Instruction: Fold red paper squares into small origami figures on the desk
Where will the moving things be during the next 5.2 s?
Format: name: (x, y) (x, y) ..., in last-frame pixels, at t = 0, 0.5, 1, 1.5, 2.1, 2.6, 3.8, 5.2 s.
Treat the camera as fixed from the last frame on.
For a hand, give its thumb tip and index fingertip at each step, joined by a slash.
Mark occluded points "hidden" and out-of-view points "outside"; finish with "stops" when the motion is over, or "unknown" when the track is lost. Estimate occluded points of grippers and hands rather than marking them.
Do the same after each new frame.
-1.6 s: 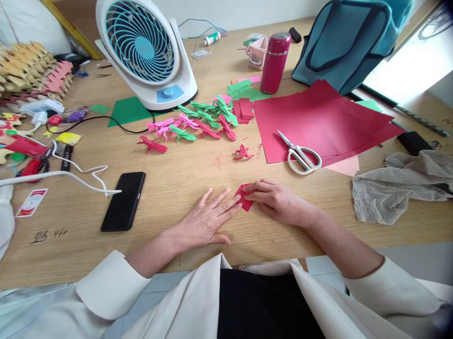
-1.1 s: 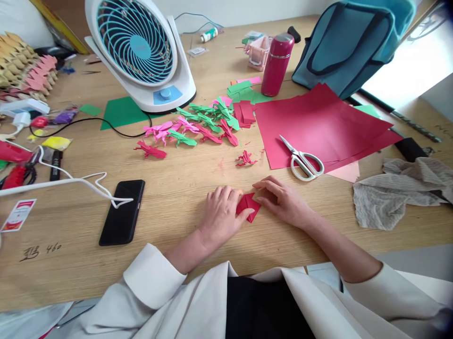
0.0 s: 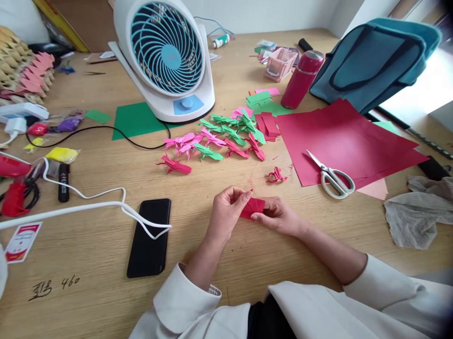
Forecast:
small folded red paper square: (253, 207) (259, 209) (255, 203) (253, 203) (254, 200) (256, 202) (262, 198) (269, 209)
left hand: (253, 191)/(246, 199) (260, 194)/(252, 203) (254, 191)/(245, 202) (253, 190)/(242, 201) (253, 185)/(242, 197) (254, 186)/(244, 199) (258, 191)/(249, 206) (264, 200)/(252, 213)
right hand: (251, 219)/(261, 222) (257, 215)/(265, 222) (252, 213)/(254, 222) (251, 219)/(265, 225) (257, 214)/(268, 223) (260, 218)/(266, 227) (265, 211)/(264, 224) (278, 203)/(281, 214)

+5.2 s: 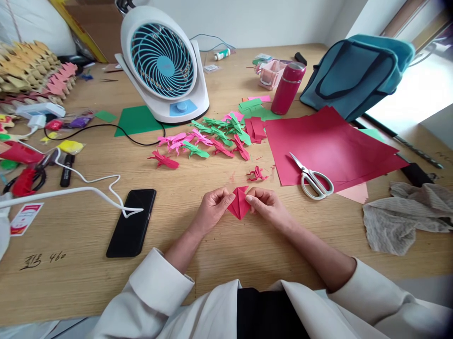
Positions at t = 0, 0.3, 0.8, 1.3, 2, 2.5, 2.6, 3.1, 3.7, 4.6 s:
small folded red paper square: (239, 202) (238, 206) (239, 211) (241, 209) (241, 210) (241, 211) (242, 213) (249, 198) (240, 202) (244, 213)
left hand: (235, 194)/(225, 207) (237, 196)/(234, 204) (241, 201)/(237, 208) (241, 202)/(236, 211) (240, 202)/(235, 210) (240, 201)/(236, 210) (241, 201)/(239, 209) (248, 213)/(252, 203) (234, 198)/(232, 193) (239, 210)/(245, 211)
right hand: (245, 196)/(252, 209) (241, 202)/(250, 212) (241, 202)/(243, 204) (243, 202)/(246, 205) (244, 197)/(247, 206) (246, 196)/(249, 207) (244, 198)/(248, 206) (251, 189)/(255, 195) (253, 199)/(250, 188) (250, 211)/(250, 216)

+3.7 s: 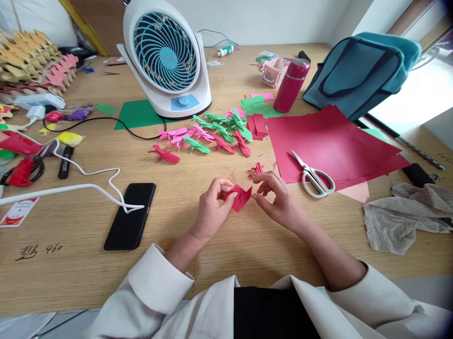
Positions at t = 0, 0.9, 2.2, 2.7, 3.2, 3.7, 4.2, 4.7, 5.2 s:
small folded red paper square: (240, 198) (244, 209) (248, 211) stops
left hand: (234, 194)/(232, 188) (239, 206)/(245, 207) (245, 219)/(255, 208) (240, 219)/(251, 213) (249, 208)/(250, 212) (248, 207)/(249, 211) (246, 207)/(248, 211) (244, 213)/(250, 212) (241, 221)/(252, 211)
right hand: (254, 195)/(251, 184) (250, 208)/(250, 212) (261, 217)/(256, 212) (258, 216)/(254, 214) (257, 211)/(257, 214) (258, 206)/(259, 210) (259, 204)/(261, 210) stops

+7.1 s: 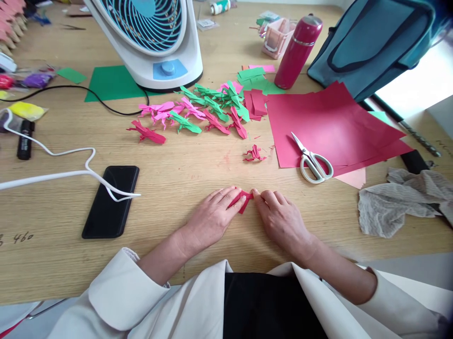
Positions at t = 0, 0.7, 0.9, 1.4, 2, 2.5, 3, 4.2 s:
small folded red paper square: (242, 201) (241, 201) (245, 201) (242, 202) (245, 178) (247, 183) (246, 187) (245, 186)
left hand: (231, 210)/(247, 198) (237, 214)/(246, 199) (243, 204)/(246, 198) (245, 199)/(243, 195) (251, 175)/(241, 175) (252, 177)/(241, 179) (247, 171)/(241, 182) (245, 174)/(242, 179)
right hand: (264, 207)/(252, 193) (254, 215)/(251, 196) (259, 211)/(253, 195) (263, 200)/(254, 190) (243, 179)/(246, 184) (245, 182)/(248, 187) (244, 184)/(249, 190) (266, 169)/(265, 172)

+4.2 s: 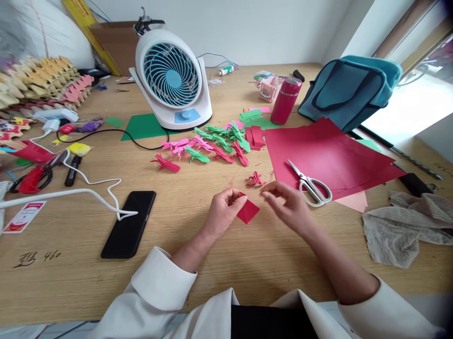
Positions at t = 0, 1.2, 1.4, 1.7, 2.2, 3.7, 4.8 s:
white-handled scissors: (309, 186) (273, 214) (271, 216) (270, 217) (270, 217) (320, 185) (320, 185)
right hand: (265, 193)/(265, 196) (264, 220)/(273, 221) (262, 223)/(273, 223) (263, 223)/(273, 223) (264, 223)/(276, 223) (275, 192)/(271, 191) (244, 206)/(246, 209)

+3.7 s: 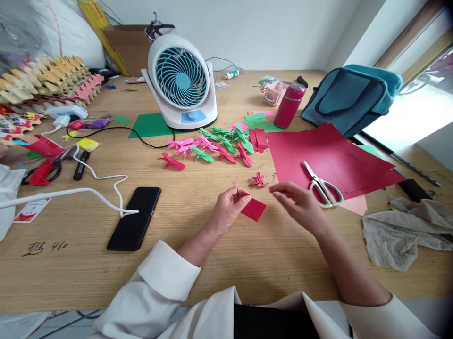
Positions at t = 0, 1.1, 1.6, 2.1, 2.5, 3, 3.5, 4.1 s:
right hand: (277, 192)/(273, 191) (247, 205)/(248, 208) (246, 206)/(254, 212) (248, 203)/(251, 206) (253, 200)/(252, 205) (252, 200)/(250, 206) stops

